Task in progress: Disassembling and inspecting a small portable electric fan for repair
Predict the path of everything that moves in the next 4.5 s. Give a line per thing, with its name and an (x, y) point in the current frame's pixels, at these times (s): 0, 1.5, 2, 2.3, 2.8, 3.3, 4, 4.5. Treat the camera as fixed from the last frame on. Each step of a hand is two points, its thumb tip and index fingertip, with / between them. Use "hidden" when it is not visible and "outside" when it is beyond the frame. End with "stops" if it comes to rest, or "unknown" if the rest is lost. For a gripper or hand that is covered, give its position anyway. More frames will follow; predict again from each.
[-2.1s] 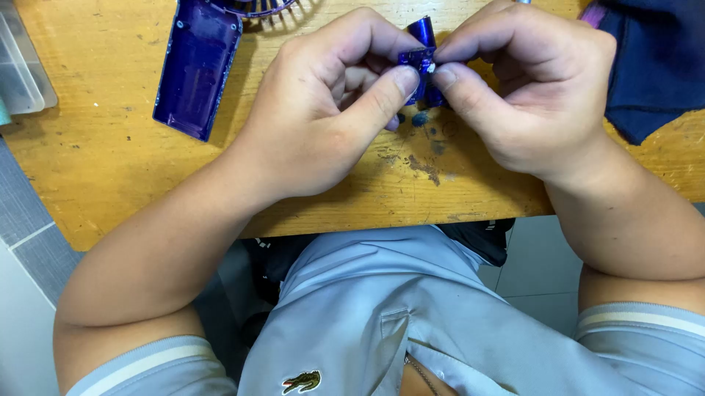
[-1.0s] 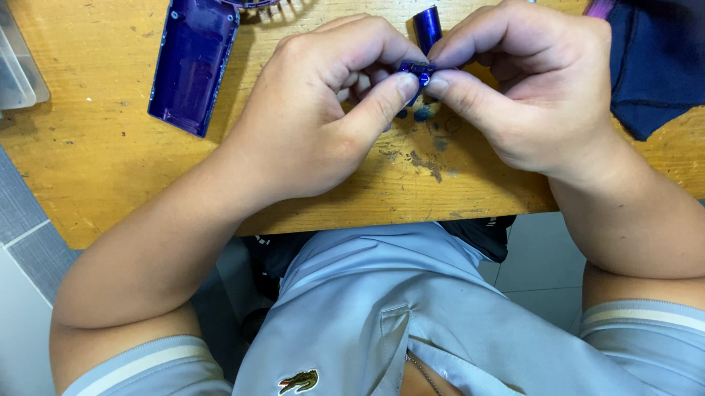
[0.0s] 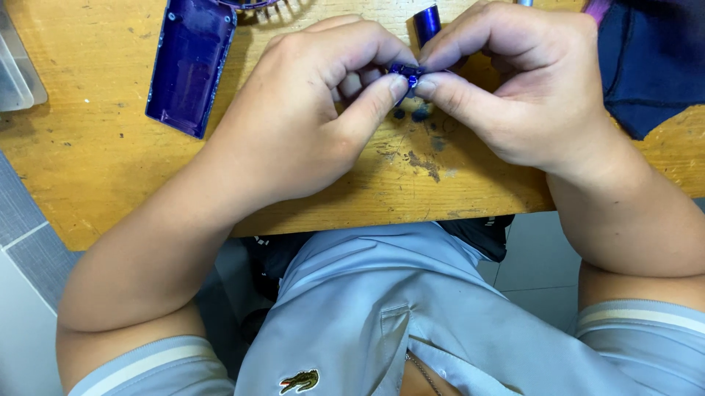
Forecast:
dark blue portable fan with open handle: (199, 26) outside (289, 13) (289, 33) (284, 44) (284, 44) (284, 44) (304, 27)
small blue circuit board: (405, 74) hidden hidden (352, 164) (358, 205) (343, 211) (304, 37) (304, 42)
blue cylindrical battery with black ribbed band: (428, 31) (380, 108) (443, 93) (407, 136) (400, 131) (399, 145) (359, 171) (354, 165)
left hand: (394, 87)/(410, 86) (289, 120)/(288, 105) (362, 143)/(366, 119) (337, 175)/(343, 160) (346, 209)/(353, 198) (333, 215)/(335, 207) (304, 48)/(321, 31) (317, 49)/(311, 34)
right hand: (414, 77)/(430, 65) (389, 123)/(364, 80) (458, 82)/(428, 52) (416, 132)/(390, 109) (411, 131)/(389, 108) (409, 142)/(385, 119) (390, 186)/(368, 183) (386, 192)/(363, 182)

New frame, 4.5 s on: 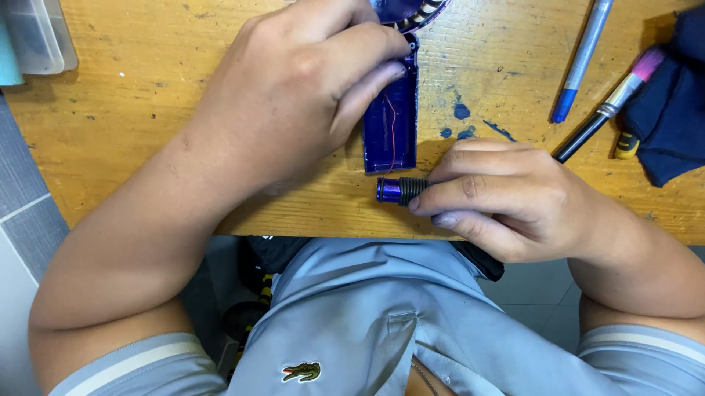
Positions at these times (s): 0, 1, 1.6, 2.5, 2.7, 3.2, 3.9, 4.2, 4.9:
dark blue portable fan with open handle: (405, 49) (390, 35) (391, 39) (390, 37) (390, 37) (397, 44) (399, 42) (400, 43) (391, 44)
small blue circuit board: (384, 57) (379, 65) (372, 62) (364, 67) (381, 61) (376, 64) (386, 76) (391, 76) (386, 72)
blue cylindrical battery with black ribbed band: (421, 191) (424, 192) (494, 173) (454, 190) (450, 191) (443, 187) (441, 188) stops
left hand: (395, 66)/(393, 51) (368, 88)/(356, 62) (368, 80)/(395, 5) (367, 84)/(370, 68) (365, 81)/(370, 51) (372, 86)/(385, 38) (384, 99)/(384, 53) (379, 102)/(386, 54) (365, 107)/(381, 56)
right hand: (444, 220)/(416, 205) (449, 223)/(419, 208) (521, 192)/(526, 134) (476, 205)/(455, 168) (471, 206)/(449, 170) (460, 200)/(436, 168) (456, 199)/(435, 170) (459, 205)/(435, 173) (459, 207)/(434, 176)

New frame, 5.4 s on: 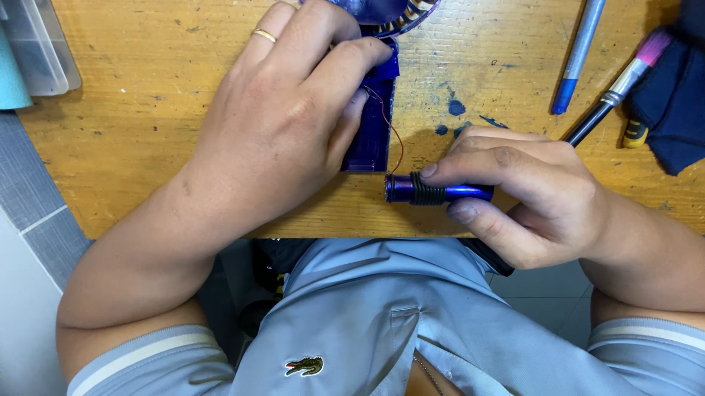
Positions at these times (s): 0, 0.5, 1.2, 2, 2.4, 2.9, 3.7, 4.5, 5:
dark blue portable fan with open handle: (380, 35) (381, 37) (376, 37) (384, 36) (383, 37) (383, 38) (417, 29) (424, 27) (427, 26)
small blue circuit board: (382, 66) (381, 67) (372, 65) (378, 64) (375, 64) (377, 66) (424, 61) (429, 52) (431, 50)
blue cylindrical battery with black ribbed band: (438, 189) (438, 191) (437, 191) (439, 193) (438, 192) (437, 191) (477, 149) (472, 146) (469, 149)
left hand: (357, 84)/(378, 48) (345, 86)/(379, 46) (341, 93)/(370, 48) (345, 93)/(373, 45) (337, 92)/(368, 48) (343, 97)/(369, 53) (402, 86)/(420, 51) (406, 94)/(426, 45) (388, 109)/(433, 45)
right hand: (458, 206)/(431, 173) (457, 207)/(431, 175) (458, 208)/(431, 175) (458, 210)/(432, 174) (457, 209)/(433, 174) (458, 210)/(432, 173) (486, 154)/(466, 125) (488, 130)/(441, 59) (483, 130)/(441, 56)

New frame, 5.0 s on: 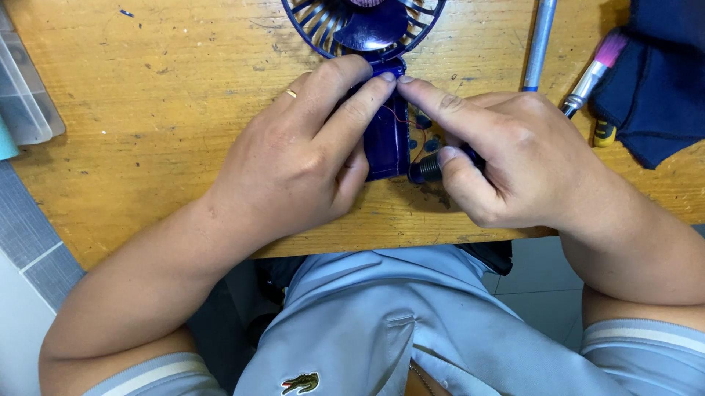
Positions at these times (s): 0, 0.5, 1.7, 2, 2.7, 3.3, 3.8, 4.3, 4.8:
blue cylindrical battery with black ribbed band: (437, 166) (459, 173) (391, 138) (389, 138) (381, 138) (374, 138) (378, 137) (378, 135) (392, 128)
left hand: (356, 135)/(388, 75) (359, 109)/(387, 72) (341, 125)/(383, 71) (337, 129)/(382, 72) (332, 130)/(380, 74) (350, 139)/(381, 73) (359, 137)/(381, 73) (357, 130)/(383, 69) (367, 125)/(384, 69)
right hand: (450, 147)/(402, 81) (471, 151)/(440, 130) (386, 180)/(379, 163) (397, 172)/(371, 162) (376, 178)/(395, 147) (368, 179)/(383, 143) (368, 180)/(376, 146) (368, 172)/(374, 149) (390, 161)/(376, 133)

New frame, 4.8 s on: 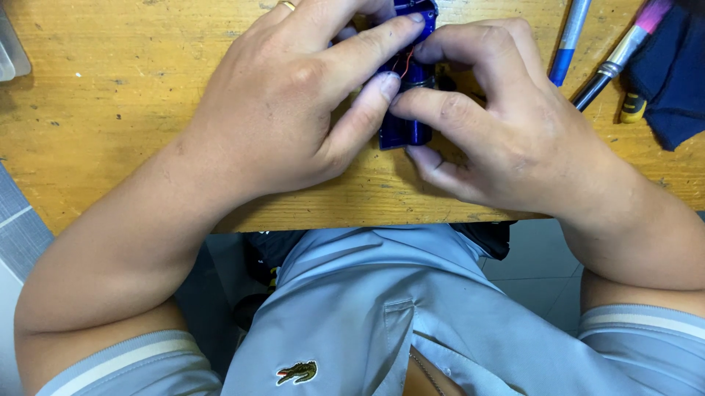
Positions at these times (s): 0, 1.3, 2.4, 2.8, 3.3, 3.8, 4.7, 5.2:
small blue circuit board: (422, 26) (420, 26) (421, 33) (422, 41) (420, 43) (413, 37) stops
blue cylindrical battery with black ribbed band: (416, 90) (416, 97) (416, 99) (420, 105) (420, 105) (414, 104) (458, 123) (431, 107)
left hand: (393, 81)/(416, 17) (372, 85)/(415, 17) (369, 101)/(415, 21) (380, 97)/(416, 32) (369, 94)/(416, 27) (363, 91)/(418, 25) (392, 99)/(411, 26) (378, 98)/(412, 27)
right hand: (409, 129)/(399, 94) (401, 135)/(398, 68) (400, 149)/(389, 106) outside outside (402, 152)/(422, 86) (454, 144)/(430, 117) (419, 124)/(439, 50)

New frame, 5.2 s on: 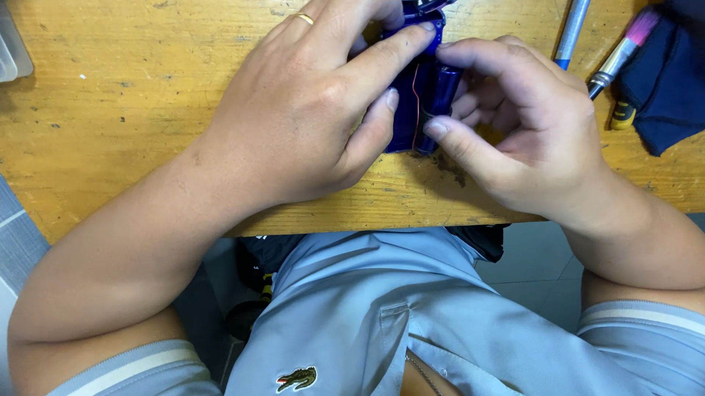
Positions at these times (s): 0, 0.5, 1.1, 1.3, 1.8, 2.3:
blue cylindrical battery with black ribbed band: (438, 107) (424, 102) (419, 103) stops
left hand: (389, 96)/(424, 28) (390, 99)/(418, 25) (385, 98)/(419, 23) (396, 113)/(419, 23) (395, 129)/(417, 25) (388, 130)/(418, 23)
right hand: (426, 124)/(446, 51) (427, 113)/(435, 41) (402, 147)/(428, 48) (399, 144)/(425, 54) (403, 140)/(420, 63) (401, 131)/(406, 72)

